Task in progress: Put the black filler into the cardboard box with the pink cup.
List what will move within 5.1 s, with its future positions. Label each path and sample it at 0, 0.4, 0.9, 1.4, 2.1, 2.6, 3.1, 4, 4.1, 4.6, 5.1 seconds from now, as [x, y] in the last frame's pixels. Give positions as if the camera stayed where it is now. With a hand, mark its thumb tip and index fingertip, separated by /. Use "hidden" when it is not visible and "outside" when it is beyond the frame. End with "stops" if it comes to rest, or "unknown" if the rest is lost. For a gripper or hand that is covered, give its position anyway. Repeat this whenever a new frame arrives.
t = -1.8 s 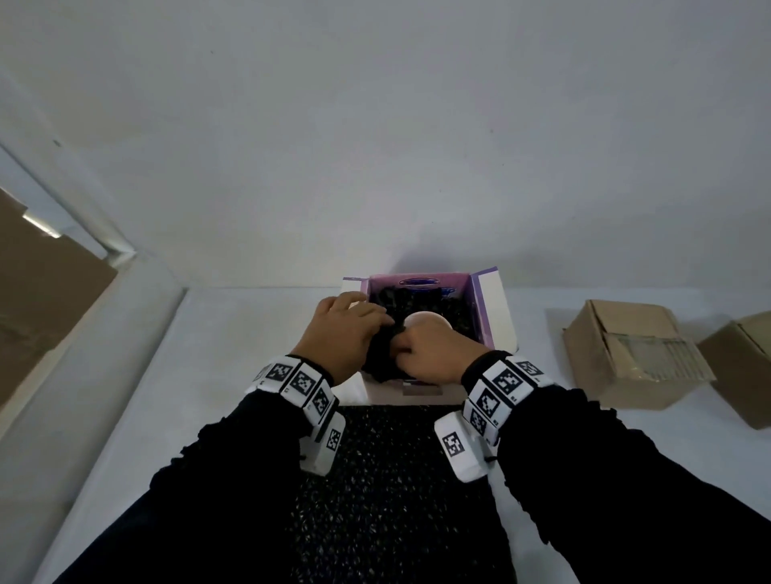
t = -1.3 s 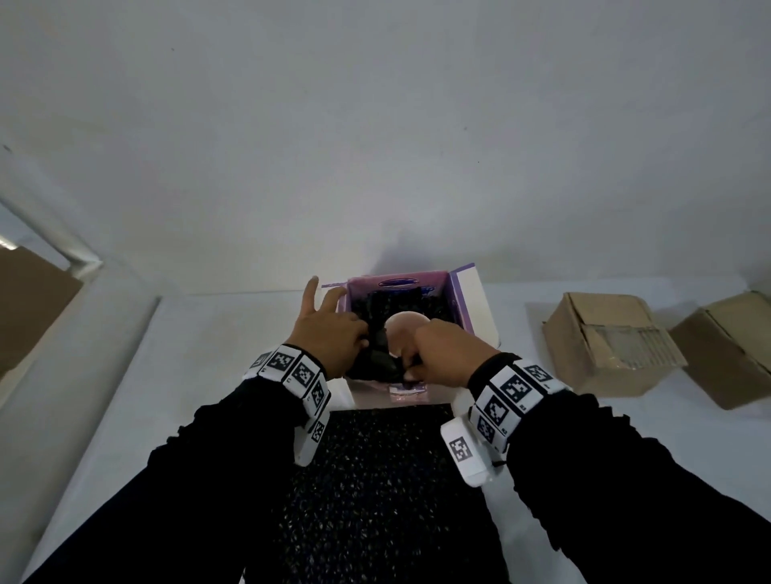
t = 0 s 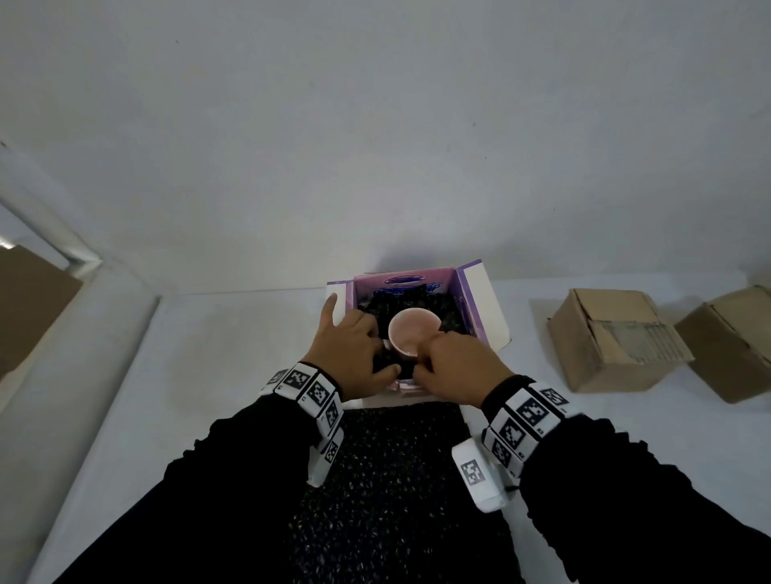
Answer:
black bubble wrap sheet: [398, 494] [398, 494] [398, 494] [398, 494] [398, 494] [391, 516] [385, 507] [405, 190] [386, 152] [403, 286] [402, 303]
crumpled black filler: [388, 328] [395, 331] [390, 332] [390, 334] [383, 350] [383, 350] [383, 350] [383, 350] [383, 350] hidden hidden
left hand: [399, 366]/[376, 357] [388, 342]/[384, 331] [388, 333]/[400, 299] [375, 324]/[380, 312] [377, 409]/[372, 400] [378, 552]/[373, 506] [375, 503]/[359, 399] [295, 187]/[308, 107] [303, 188]/[316, 105] [399, 357]/[389, 352] [390, 410]/[388, 370]
right hand: [414, 361]/[429, 365] [420, 325]/[431, 311] [416, 323]/[414, 288] [428, 323]/[429, 313] [437, 424]/[430, 401] [432, 465]/[454, 435] [416, 490]/[404, 473] [496, 159]/[544, 155] [499, 159]/[535, 153] [465, 356]/[464, 343] [439, 397]/[438, 360]

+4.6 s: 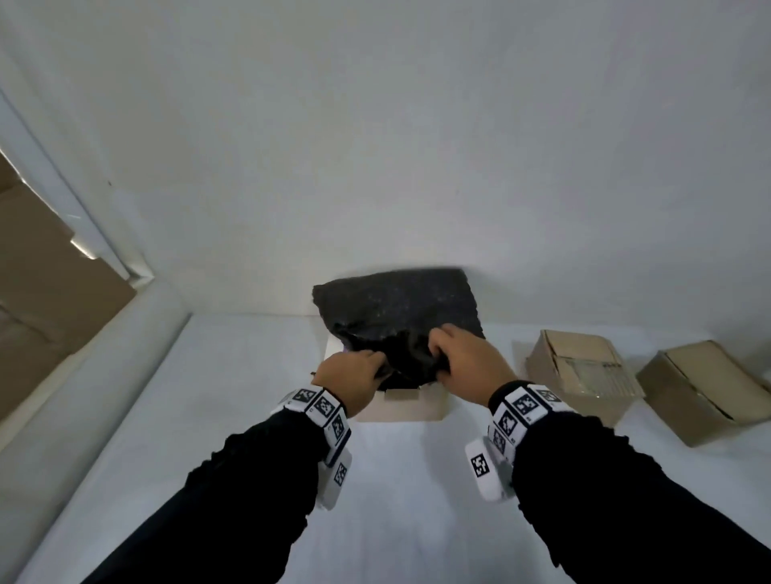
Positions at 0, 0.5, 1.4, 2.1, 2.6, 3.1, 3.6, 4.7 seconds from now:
black bubble wrap sheet: [400, 320] [399, 337] [397, 353] [396, 364] [403, 370] [399, 379] [397, 384] [397, 388]
left hand: [386, 369]/[379, 365] [375, 415]/[376, 382] [345, 418]/[356, 417] [354, 331]/[318, 306] [371, 355]/[388, 339] [368, 366]/[371, 362] [358, 366]/[359, 370] [357, 346]/[357, 354]
right hand: [440, 372]/[439, 359] [417, 408]/[420, 377] [440, 403]/[419, 392] [442, 322]/[451, 309] [439, 349]/[448, 295] [422, 360]/[420, 350] [418, 365]/[413, 355] [435, 368]/[433, 376]

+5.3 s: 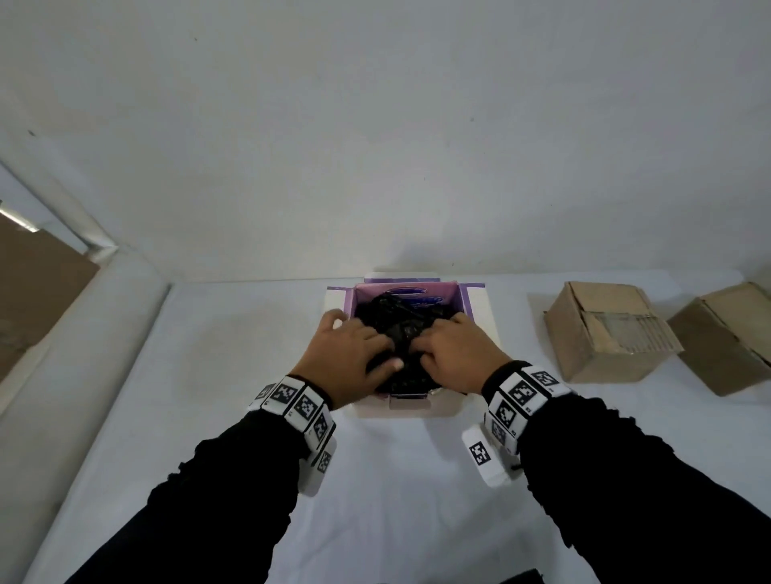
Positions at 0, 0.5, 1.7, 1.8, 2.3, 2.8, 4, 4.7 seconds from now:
cardboard box with purple lining: [406, 349] [406, 349] [406, 349] [406, 349] [406, 349] [406, 349] [409, 366] [402, 362]
black bubble wrap sheet: [405, 337] [409, 337] [405, 337] [403, 338] [402, 344] [400, 349] [402, 371] [402, 371]
left hand: [395, 360]/[386, 349] [393, 369]/[390, 340] [366, 367]/[364, 367] [364, 371]/[359, 372] [370, 329]/[379, 287] [367, 322]/[367, 318] [367, 351]/[357, 338] [342, 367]/[344, 348]
right hand: [420, 353]/[412, 357] [408, 397]/[429, 392] [463, 359]/[455, 351] [458, 353]/[450, 350] [436, 332]/[416, 304] [434, 342]/[413, 307] [461, 316]/[470, 334] [435, 307]/[431, 292]

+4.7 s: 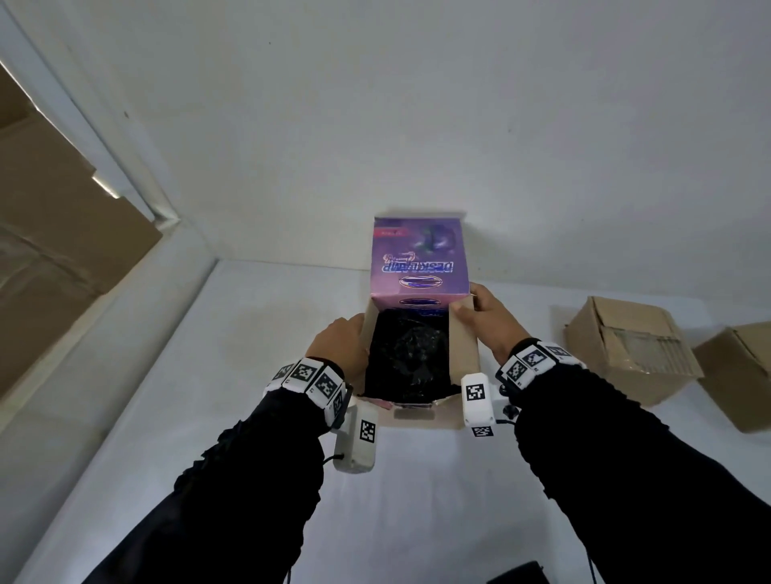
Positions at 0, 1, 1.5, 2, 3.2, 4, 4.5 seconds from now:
cardboard box with purple lining: [417, 352] [419, 371] [417, 370] [420, 366] [420, 358] [419, 347] [444, 327]
left hand: [361, 347]/[365, 331] [362, 380]/[360, 376] [359, 392]/[366, 385] [374, 401]/[381, 382] [406, 405]/[384, 383] [405, 379]/[388, 351] [420, 346]/[416, 325]
right hand: [455, 304]/[453, 289] [489, 386]/[485, 383] [488, 398]/[480, 396] [429, 417]/[432, 411] [433, 392]/[440, 395] [438, 375]/[457, 363] [466, 363]/[475, 341]

